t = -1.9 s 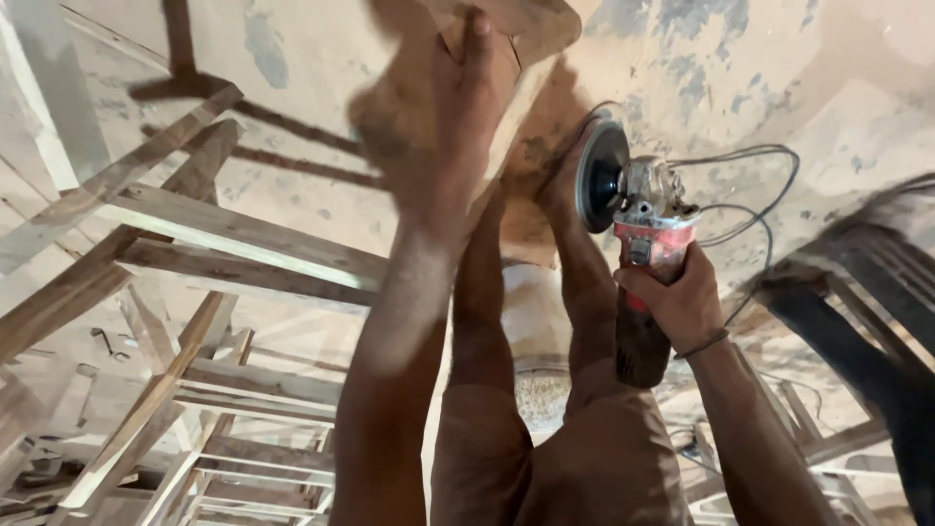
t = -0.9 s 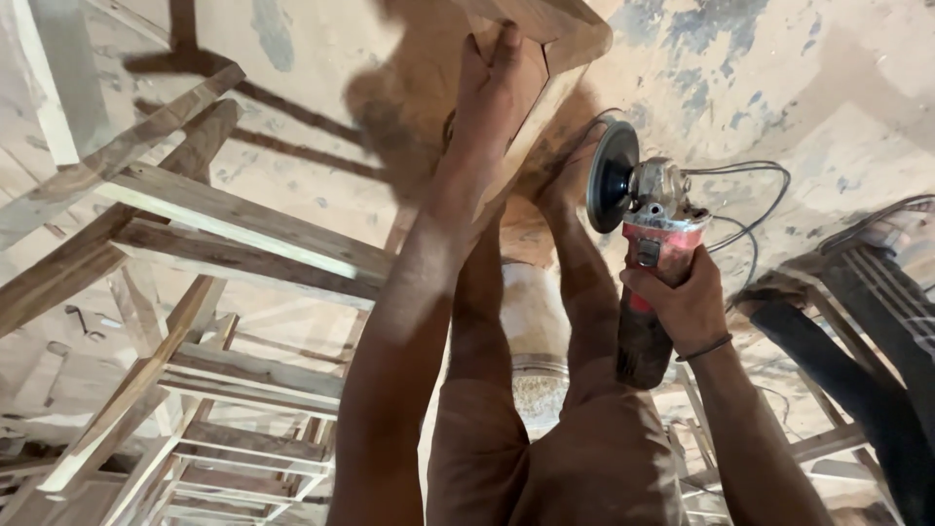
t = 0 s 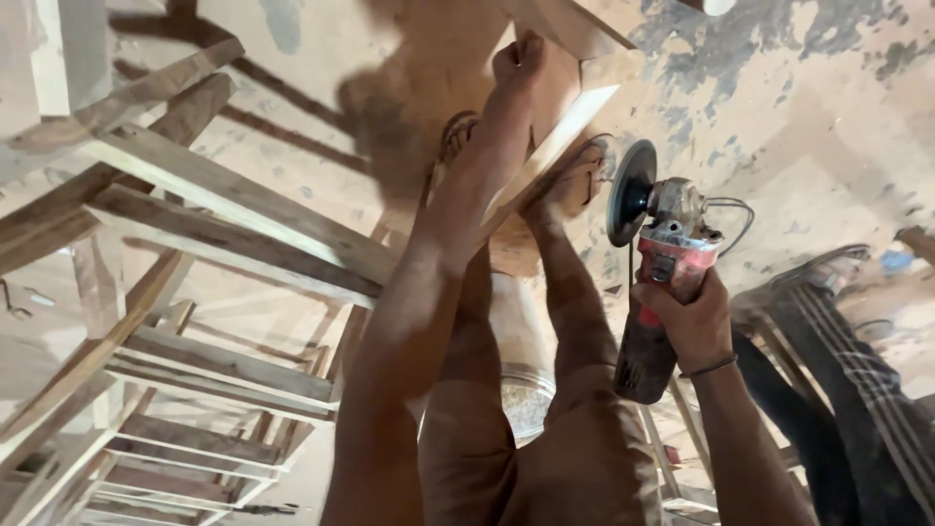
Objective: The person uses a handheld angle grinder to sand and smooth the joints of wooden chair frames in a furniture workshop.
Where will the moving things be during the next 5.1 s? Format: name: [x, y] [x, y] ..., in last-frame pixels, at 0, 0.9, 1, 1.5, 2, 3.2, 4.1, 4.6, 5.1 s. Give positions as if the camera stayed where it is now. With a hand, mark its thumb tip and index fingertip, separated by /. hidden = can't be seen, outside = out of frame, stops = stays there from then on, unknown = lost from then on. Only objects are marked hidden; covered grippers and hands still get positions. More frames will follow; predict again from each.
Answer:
red angle grinder: [672, 260] [664, 274] [661, 276] [649, 271] [654, 272] [655, 289] [654, 280] [656, 278] [659, 271]
triangular wooden corner block: [552, 80] [535, 164] [561, 147] [546, 160] [561, 149] [534, 78] stops
left hand: [537, 47]/[531, 46] [512, 186]/[494, 149] [525, 168]/[514, 128] [513, 165]/[515, 148] [523, 167]/[527, 140] [541, 43]/[532, 29] [544, 36]/[523, 31] [526, 30]/[516, 51] [473, 33]/[541, 17]
right hand: [642, 291]/[662, 263] [633, 300]/[655, 274] [631, 302]/[657, 275] [623, 295]/[659, 243] [621, 296]/[661, 247] [625, 317]/[647, 285] [623, 309]/[644, 281] [624, 306]/[646, 281] [628, 302]/[651, 276]

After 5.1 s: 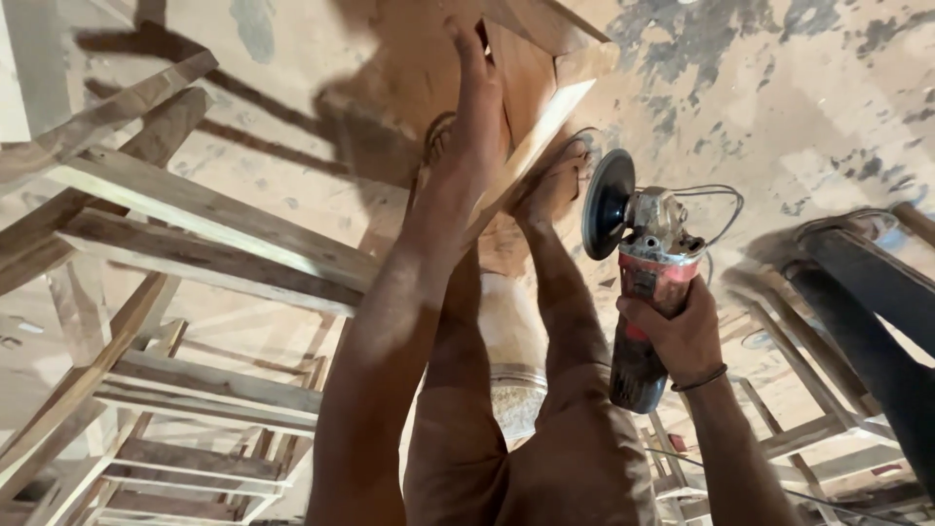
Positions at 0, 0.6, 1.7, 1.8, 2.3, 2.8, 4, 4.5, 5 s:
red angle grinder: [657, 272] [661, 272] [673, 264] [676, 262] [661, 271] [609, 246] [629, 243] [613, 253] [636, 249]
triangular wooden corner block: [526, 76] [535, 86] [466, 75] [461, 102] [512, 145] [502, 147] [528, 140] [511, 143] [530, 135]
left hand: [456, 37]/[525, 17] [519, 47]/[515, 42] [450, 72]/[443, 48] [461, 118]/[430, 69] [467, 160]/[481, 127] [492, 149]/[491, 129] [489, 151]/[494, 129] [493, 147]/[496, 129] [539, 168]/[494, 115]
right hand: [627, 305]/[650, 277] [629, 299]/[660, 270] [643, 293]/[667, 264] [645, 292]/[667, 261] [629, 296]/[652, 263] [575, 270]/[618, 218] [596, 264]/[631, 228] [578, 273]/[613, 226] [606, 273]/[638, 246]

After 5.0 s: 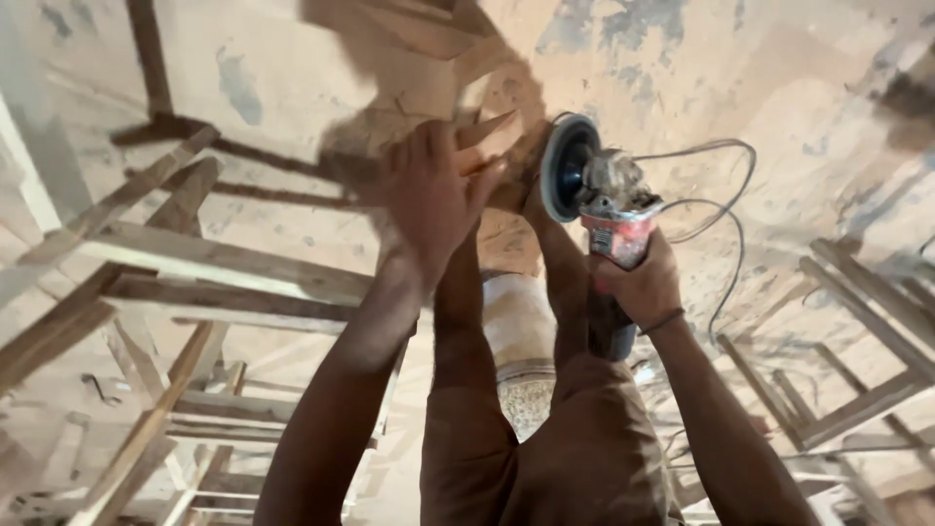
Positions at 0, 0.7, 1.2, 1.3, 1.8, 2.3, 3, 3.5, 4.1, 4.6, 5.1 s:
red angle grinder: [619, 234] [658, 226] [662, 211] [668, 212] [664, 217] [652, 212] [325, 93] [351, 64] [267, 21] outside outside
triangular wooden corner block: [485, 142] [440, 108] [542, 102] [551, 111] [436, 131] [314, 170] [405, 292] [403, 309] [399, 309] [405, 305] [403, 302]
left hand: [499, 169]/[450, 130] [448, 112]/[448, 101] [557, 147]/[525, 108] [564, 147]/[525, 112] [401, 93]/[417, 98] [298, 151]/[305, 136] [456, 302]/[440, 303] [454, 293]/[420, 305] [446, 295]/[426, 308] [455, 294]/[428, 305] [451, 286]/[427, 299]
right hand: [593, 261]/[623, 231] [624, 255]/[639, 221] [632, 243]/[648, 206] [639, 243]/[652, 203] [631, 246]/[649, 216] [622, 246]/[646, 212] [405, 152]/[283, 55] [389, 90]/[343, 68] [303, 48]/[258, 33] outside [371, 9]/outside

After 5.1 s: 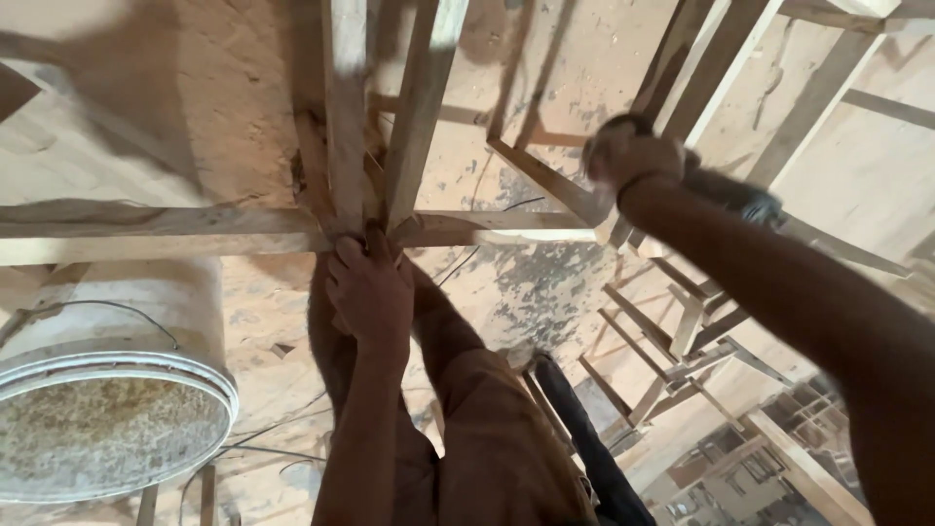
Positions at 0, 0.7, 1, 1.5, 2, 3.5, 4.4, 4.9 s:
red angle grinder: [650, 161] [654, 450] [573, 467] [533, 448] [536, 439] [523, 406] [505, 406] [509, 408]
triangular wooden corner block: [316, 183] [458, 272] [575, 223] [568, 233] [562, 243] [581, 292] [598, 247] [606, 273]
left hand: [405, 255]/[372, 230] [453, 312]/[453, 300] [586, 229]/[569, 212] [593, 224]/[576, 211] [588, 236]/[566, 215] [605, 296]/[583, 262] [620, 254]/[589, 233] [632, 267]/[597, 259]
right hand: [625, 164]/[636, 122] [616, 457]/[658, 436] [556, 470]/[564, 450] [519, 454]/[527, 445] [523, 442]/[533, 432] [526, 415]/[523, 386] [497, 426]/[494, 400] [501, 422]/[498, 395]

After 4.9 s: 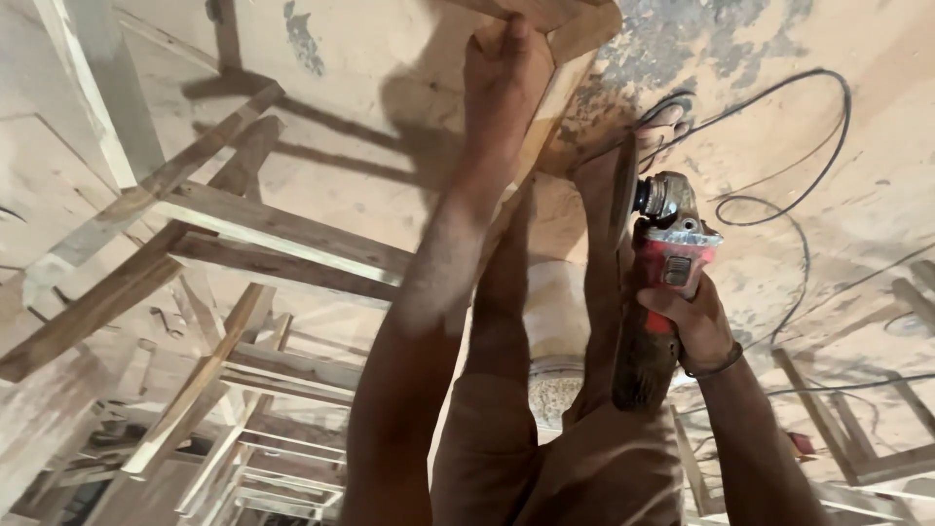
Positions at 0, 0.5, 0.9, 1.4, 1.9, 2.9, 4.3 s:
red angle grinder: [673, 263] [682, 257] [684, 258] [685, 253] [713, 223] [708, 302] [752, 224]
triangular wooden corner block: [535, 61] [541, 60] [527, 65] [538, 55] hidden hidden outside
left hand: [522, 23]/[522, 56] [534, 26]/[532, 26] [449, 35]/outside [507, 32]/[525, 39] [403, 141]/[424, 127] [540, 312]/[530, 301] [537, 357]/[501, 344]
right hand: [646, 298]/[641, 264] [656, 294]/[648, 264] [656, 294]/[648, 265] [662, 294]/[653, 267] [683, 277]/[683, 238] [671, 286]/[689, 252] [723, 271]/[718, 232]

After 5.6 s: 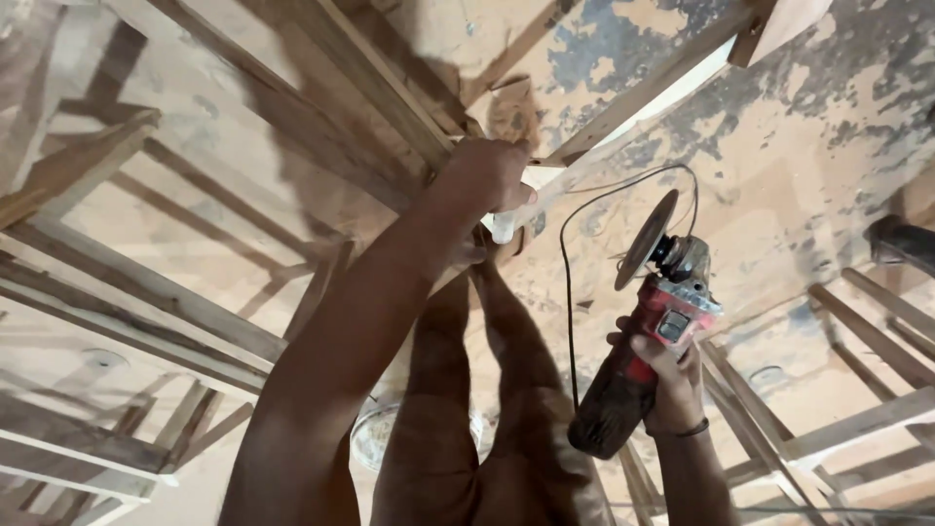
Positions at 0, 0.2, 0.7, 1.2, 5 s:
red angle grinder: [671, 319] [669, 308] [729, 186] [576, 164] [742, 241]
triangular wooden corner block: [535, 175] [525, 150] [313, 195] [373, 50] [417, 77]
left hand: [529, 201]/[519, 157] [517, 182]/[505, 138] [345, 201]/[316, 177] [407, 44]/outside [450, 76]/[372, 22]
right hand: [641, 342]/[646, 307] [642, 339]/[647, 305] [707, 260]/[727, 187] [616, 217]/[606, 150] [743, 333]/[768, 253]

